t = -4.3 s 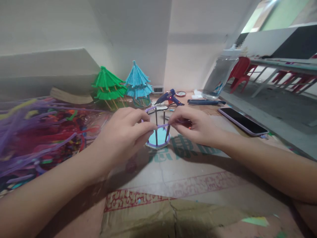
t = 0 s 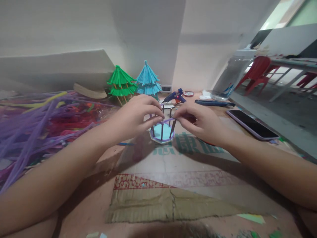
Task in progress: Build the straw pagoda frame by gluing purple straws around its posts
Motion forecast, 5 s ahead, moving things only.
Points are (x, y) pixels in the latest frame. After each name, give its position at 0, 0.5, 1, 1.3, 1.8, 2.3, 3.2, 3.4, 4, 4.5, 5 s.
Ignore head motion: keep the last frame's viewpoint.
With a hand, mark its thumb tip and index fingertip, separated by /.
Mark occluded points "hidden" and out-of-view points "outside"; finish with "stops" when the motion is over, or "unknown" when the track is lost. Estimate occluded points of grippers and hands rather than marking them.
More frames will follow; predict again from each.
pagoda frame with blue base and dark posts: (162, 130) (163, 130) (163, 129) (163, 130) (163, 129) (163, 130) (163, 130) (163, 130) (163, 130) (165, 129) (169, 129)
left hand: (163, 119)/(163, 120) (164, 120)/(163, 123) (164, 122)/(162, 124) (164, 122)/(161, 124) (164, 122)/(161, 125) (165, 122)/(162, 124) (165, 122)/(162, 124) (165, 122)/(162, 124) (165, 122)/(161, 124) (171, 122)/(179, 115) (182, 133)/(194, 119)
right hand: (179, 118)/(175, 120) (179, 120)/(174, 121) (181, 121)/(176, 121) (180, 122)/(175, 122) (181, 123)/(176, 123) (177, 122)/(175, 123) (178, 122)/(175, 122) (178, 122)/(175, 122) (177, 122)/(176, 123) (183, 119)/(181, 121) (196, 112)/(192, 118)

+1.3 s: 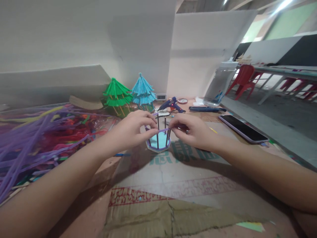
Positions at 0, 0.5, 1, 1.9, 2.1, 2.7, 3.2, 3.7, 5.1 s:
long purple straw: (162, 130) (162, 131) (162, 130) (162, 130) (162, 130) (162, 131) (163, 129) (165, 134) (147, 154)
left hand: (159, 131)/(157, 133) (159, 131)/(157, 133) (160, 131)/(157, 133) (160, 130)/(157, 133) (160, 131)/(157, 133) (160, 131)/(157, 133) (165, 131)/(173, 124) (175, 142)/(186, 128) (165, 127)/(167, 125)
right hand: (175, 129)/(170, 130) (175, 131)/(171, 131) (172, 130)/(170, 131) (172, 130)/(170, 130) (173, 130)/(170, 131) (172, 130)/(171, 131) (177, 127)/(175, 129) (187, 121)/(185, 127) (180, 157)/(178, 155)

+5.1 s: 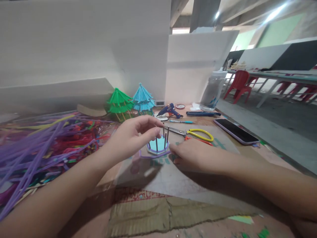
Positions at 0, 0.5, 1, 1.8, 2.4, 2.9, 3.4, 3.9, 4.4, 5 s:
long purple straw: (147, 156) (149, 145) (170, 115) (153, 103) (144, 90) (143, 109) (154, 117) (157, 122) (152, 118) (146, 124)
scissors with red and yellow handles: (192, 135) (192, 135) (192, 135) (191, 137) (189, 135) (186, 133) (183, 137) (182, 139) (182, 128) (188, 131)
left hand: (161, 130)/(163, 129) (155, 122)/(158, 122) (156, 122)/(160, 117) (152, 114)/(148, 121) (140, 101)/(139, 108) (146, 109)/(145, 116) (152, 118)/(152, 126) (156, 124)/(153, 133) (153, 119)/(153, 125) (140, 109)/(139, 111)
right hand: (177, 158)/(176, 157) (184, 143)/(187, 147) (202, 111)/(208, 117) (199, 143)/(188, 133) unknown

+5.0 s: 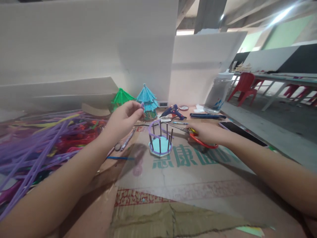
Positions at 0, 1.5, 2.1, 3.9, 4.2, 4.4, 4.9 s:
scissors with red and yellow handles: (193, 134) (190, 145) stops
blue hot glue gun: (172, 111) (186, 100) (191, 126) (182, 131) stops
left hand: (145, 110)/(143, 112) (148, 135)/(146, 139) (148, 135)/(146, 140) stops
right hand: (190, 138)/(187, 133) (181, 107)/(180, 106) (191, 136)/(188, 137) (180, 138)/(180, 136) unknown

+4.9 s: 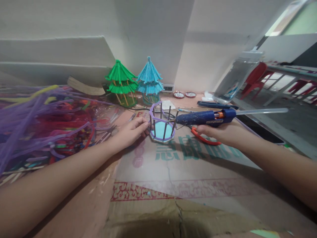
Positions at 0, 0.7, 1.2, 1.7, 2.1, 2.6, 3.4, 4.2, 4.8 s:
long purple straw: (152, 112) (152, 112) (152, 112) (152, 112) (152, 112) (160, 106) (159, 119) stops
blue hot glue gun: (207, 118) (222, 91) (179, 94) stops
right hand: (191, 127)/(191, 127) (205, 103)/(199, 114) (176, 100)/(178, 100) (191, 104)/(192, 100) (193, 79)/(188, 84) (172, 105)/(172, 108) (168, 115)/(166, 120) (167, 118)/(164, 122) (168, 119)/(164, 122)

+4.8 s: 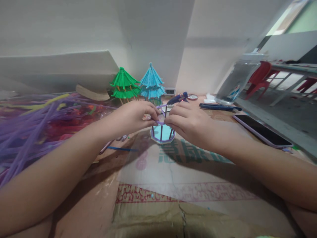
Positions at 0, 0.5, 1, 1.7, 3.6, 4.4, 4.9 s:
long purple straw: (160, 122) (160, 122) (153, 113) (151, 113) (163, 114) (164, 118) (164, 118)
blue hot glue gun: (178, 99) (178, 99) (178, 99) (179, 100) (210, 118) stops
left hand: (159, 123)/(158, 123) (158, 121)/(159, 122) (165, 124)/(164, 112) (167, 123)/(163, 110) (167, 122)/(165, 122) stops
right hand: (170, 122)/(166, 126) (177, 114)/(175, 114) (188, 103)/(192, 106) (179, 107)/(184, 102) (198, 127)/(199, 127) (197, 127)/(196, 121) (195, 127)/(194, 123)

